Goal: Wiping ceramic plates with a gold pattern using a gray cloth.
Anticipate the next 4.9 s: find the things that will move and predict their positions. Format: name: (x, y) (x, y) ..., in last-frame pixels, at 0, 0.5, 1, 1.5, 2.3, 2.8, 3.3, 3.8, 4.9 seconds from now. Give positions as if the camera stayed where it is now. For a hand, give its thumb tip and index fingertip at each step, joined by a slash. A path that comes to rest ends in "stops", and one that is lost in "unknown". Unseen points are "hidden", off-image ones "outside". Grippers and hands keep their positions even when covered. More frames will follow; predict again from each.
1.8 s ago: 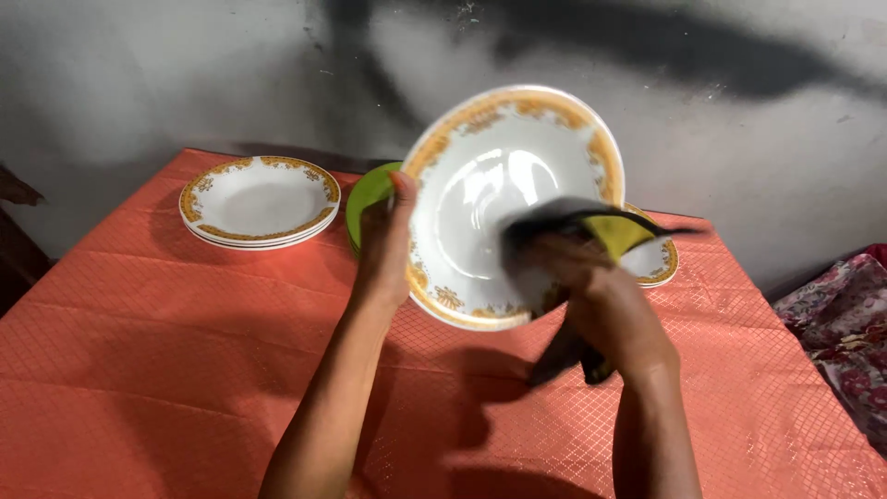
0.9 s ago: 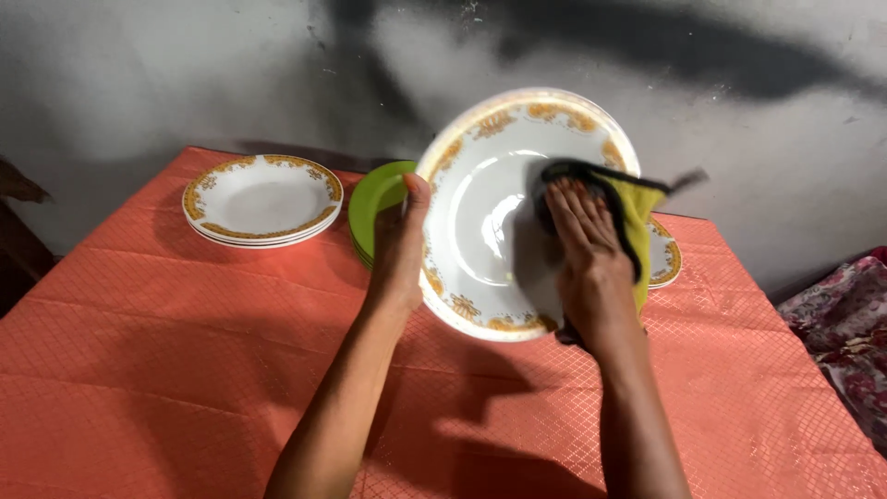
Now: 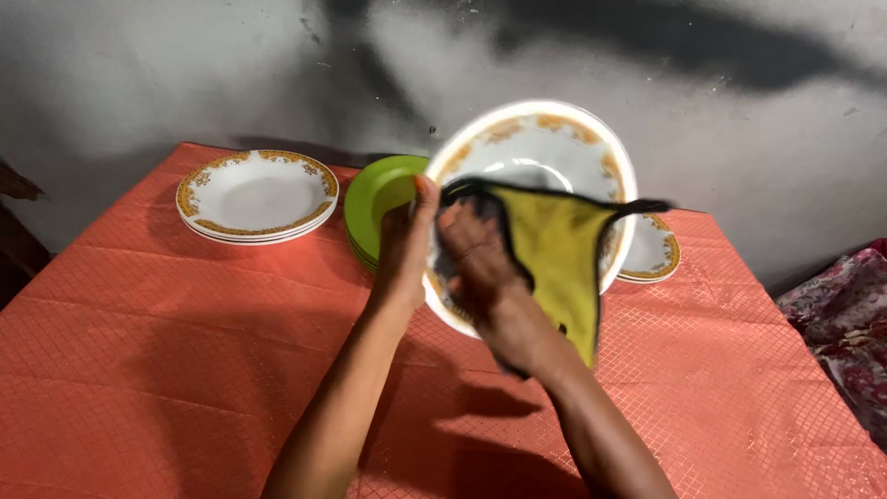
gray and yellow-green cloth: (543, 252) (565, 255) (658, 280) (654, 291) (653, 283) (650, 284) (623, 303) (511, 273) (607, 307)
white plate with gold pattern: (529, 215) (497, 196) (580, 190) (582, 219) (584, 219) (609, 228) stops
white plate with gold pattern: (256, 193) (256, 193) (256, 193) (249, 193) (250, 195) (242, 192) (271, 167) (417, 276) (538, 169)
left hand: (422, 179)/(445, 207) (406, 165)/(427, 197) (303, 239)/(294, 219) (288, 242)/(288, 233) (290, 235)/(287, 235) (284, 223)/(285, 219) (277, 166)/(278, 167) (466, 251)/(468, 240) (400, 167)/(415, 170)
right hand: (450, 285)/(443, 222) (500, 282)/(494, 261) (613, 233)/(611, 231) (604, 252)/(605, 253) (601, 261)/(599, 248) (597, 272)/(596, 246) (627, 259)/(617, 252) (562, 250)/(576, 204) (663, 201)/(653, 224)

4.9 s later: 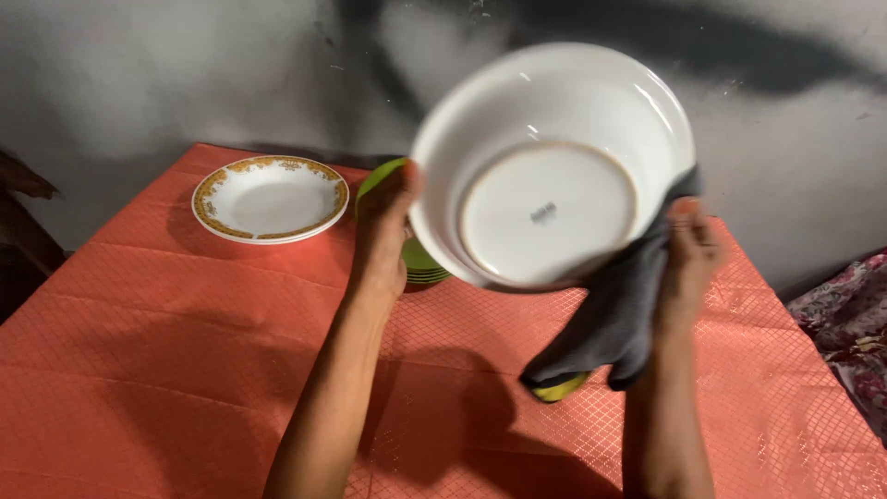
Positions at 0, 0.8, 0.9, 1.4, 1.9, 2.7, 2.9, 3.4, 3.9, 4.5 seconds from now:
gray and yellow-green cloth: (617, 308) (551, 316) (525, 309) (563, 311) (529, 264) (569, 292) (585, 274) (603, 253) (548, 292) (596, 270)
white plate with gold pattern: (552, 169) (527, 155) (510, 154) (547, 228) (481, 167) (522, 206) (556, 234) (507, 196) (533, 220) (542, 248)
left hand: (410, 165)/(424, 169) (422, 161)/(439, 178) (424, 168)/(438, 183) (500, 212)/(491, 257) (383, 161)/(395, 181) (455, 178)/(444, 193) (484, 204)/(482, 239) (413, 145)/(434, 184) (419, 164)/(446, 198) (481, 208)/(488, 258)
right hand: (676, 201)/(665, 224) (625, 196)/(583, 201) (601, 222)/(571, 221) (606, 217)/(638, 165) (474, 307)/(445, 283) (619, 216)/(651, 189) (507, 250)/(545, 186) (579, 253)/(558, 216) (478, 314)/(440, 327) (582, 206)/(661, 156)

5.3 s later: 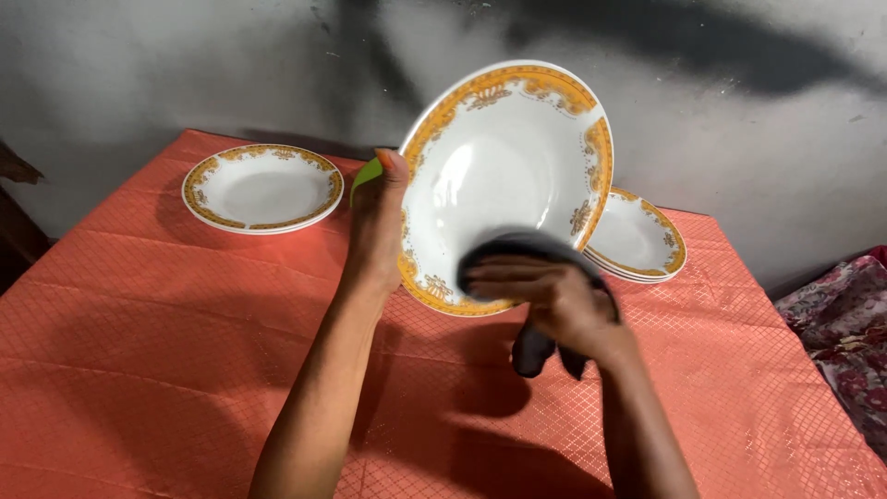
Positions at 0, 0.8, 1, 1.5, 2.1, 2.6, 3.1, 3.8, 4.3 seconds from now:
gray and yellow-green cloth: (541, 277) (505, 269) (495, 320) (521, 285) (516, 283) (482, 308) (519, 332) (581, 250) (592, 300)
white plate with gold pattern: (504, 189) (498, 176) (503, 187) (545, 213) (540, 228) (526, 208) (518, 192) (493, 225) (557, 271)
left hand: (389, 147)/(419, 169) (393, 163)/(425, 178) (391, 160)/(417, 173) (432, 176)/(459, 204) (454, 184)/(478, 208) (433, 177)/(463, 200) (406, 151)/(454, 157) (446, 170)/(453, 210) (550, 240)/(531, 288)
right hand: (527, 297)/(474, 283) (454, 271)/(443, 231) (482, 278)/(461, 258) (460, 278)/(453, 220) (491, 272)/(462, 255) (468, 271)/(492, 195) (527, 287)/(537, 255) (583, 231)/(602, 214) (617, 199)/(610, 198)

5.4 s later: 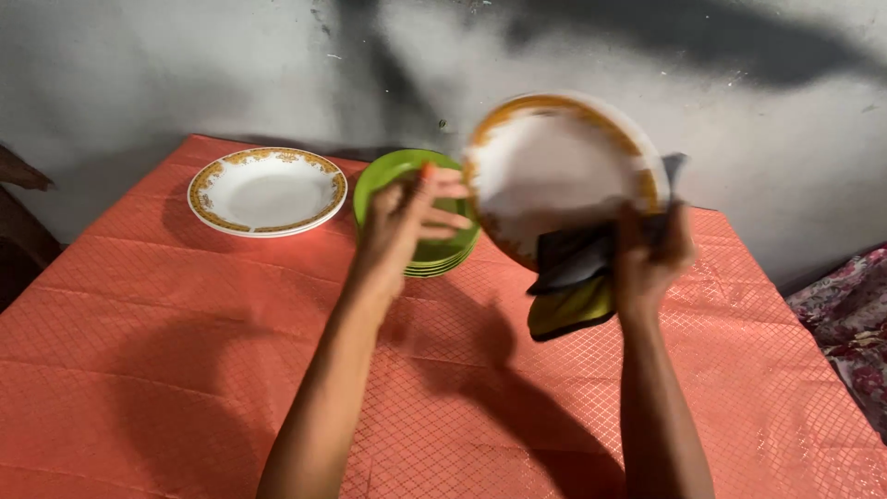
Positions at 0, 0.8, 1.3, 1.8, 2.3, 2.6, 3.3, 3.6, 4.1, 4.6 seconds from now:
gray and yellow-green cloth: (582, 274) (624, 267) (623, 267) (627, 288) (667, 261) (642, 265) (623, 250) (547, 286) (576, 293) (592, 297)
white plate with gold pattern: (561, 183) (632, 215) (614, 210) (659, 225) stops
white plate with gold pattern: (268, 190) (268, 190) (270, 185) (267, 189) (258, 189) (248, 190) (451, 277) (469, 283) (517, 235) (547, 154)
left hand: (424, 167)/(452, 179) (301, 243)/(300, 230) (296, 245)/(299, 231) (298, 235)/(294, 227) (296, 225)/(296, 217) (289, 203)/(290, 200) (516, 276)/(503, 247) (523, 267)/(527, 258) (452, 191)/(451, 187) (413, 154)/(424, 158)
right hand: (633, 211)/(643, 225) (688, 260)/(709, 272) (683, 256)/(705, 271) (673, 254)/(683, 282) (695, 208)/(707, 184) (677, 206)/(714, 183) (670, 259)/(681, 192) (557, 243)/(550, 244) (659, 196)/(617, 233) (653, 176)/(642, 192)

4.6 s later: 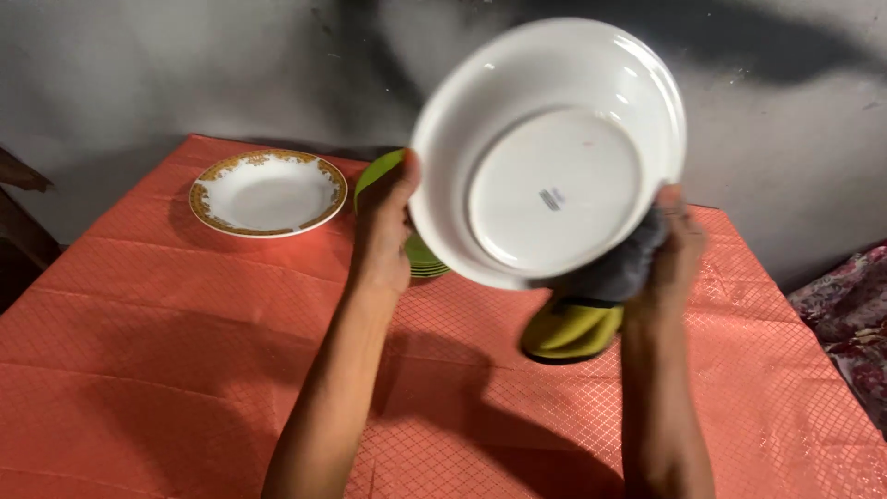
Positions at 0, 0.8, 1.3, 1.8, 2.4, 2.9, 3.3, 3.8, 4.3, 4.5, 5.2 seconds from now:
gray and yellow-green cloth: (593, 298) (607, 297) (537, 314) (608, 269) (485, 300) (515, 326) (523, 300) (594, 295) (548, 299) (528, 265) (573, 200)
white plate with gold pattern: (547, 155) (545, 201) (511, 136) (542, 140) (516, 214) (494, 192) (542, 254) (523, 281) (561, 323) (548, 286) (517, 232)
left hand: (414, 155)/(425, 159) (447, 168)/(456, 197) (386, 178)/(416, 165) (438, 192)/(450, 129) (454, 185)/(462, 191) (425, 174)/(433, 174) (521, 226)/(521, 231) (473, 211)/(481, 218) (514, 219)/(513, 248) (489, 200)/(482, 241) (447, 182)/(455, 200)
right hand: (654, 176)/(644, 192) (668, 176)/(646, 192) (637, 193)/(625, 179) (598, 255)/(623, 252) (461, 276)/(468, 225) (503, 260)/(516, 266) (564, 222)/(559, 221) (630, 223)/(638, 195) (629, 227)/(624, 211) (508, 258)/(525, 199) (526, 234)/(526, 190)

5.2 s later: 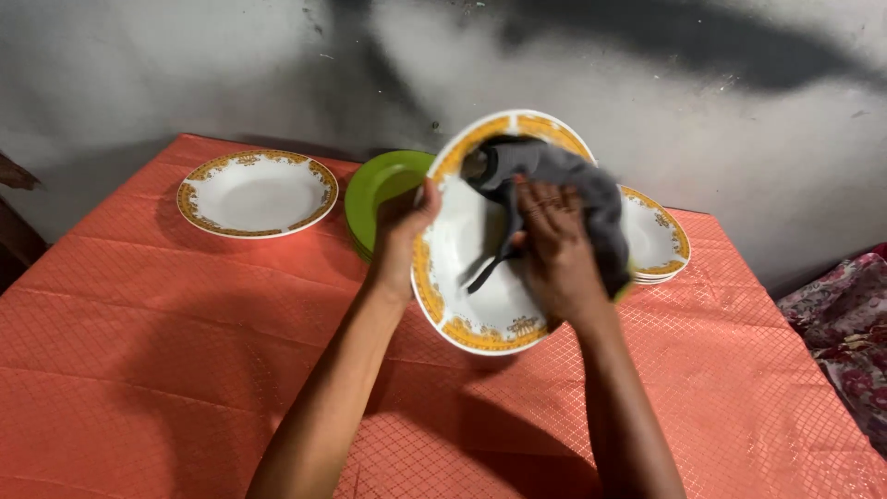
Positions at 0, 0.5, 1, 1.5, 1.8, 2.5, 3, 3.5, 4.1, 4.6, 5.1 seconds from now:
gray and yellow-green cloth: (561, 201) (526, 249) (618, 284) (483, 216) (584, 190) (573, 199) (577, 238) (562, 300) (500, 254) (547, 224) (533, 258)
white plate with gold pattern: (506, 233) (489, 179) (533, 181) (466, 164) (504, 236) (468, 157) (489, 304) (490, 150) (468, 159) (514, 216) (497, 173)
left hand: (437, 182)/(445, 201) (357, 129)/(430, 139) (417, 140)/(439, 160) (403, 134)/(430, 173) (482, 190)/(474, 226) (356, 120)/(393, 176) (517, 227)/(502, 268) (408, 162)/(427, 195) (419, 139)/(382, 128) (452, 187)/(458, 176) (404, 133)/(438, 149)
right hand: (515, 235)/(515, 192) (513, 301)/(511, 244) (637, 202)/(669, 172) (477, 289)/(472, 261) (513, 227)/(527, 217) (529, 232)/(547, 210) (566, 186)/(585, 169) (622, 198)/(616, 190) (456, 285)/(464, 271) (513, 243)/(512, 231) (500, 258)/(503, 271)

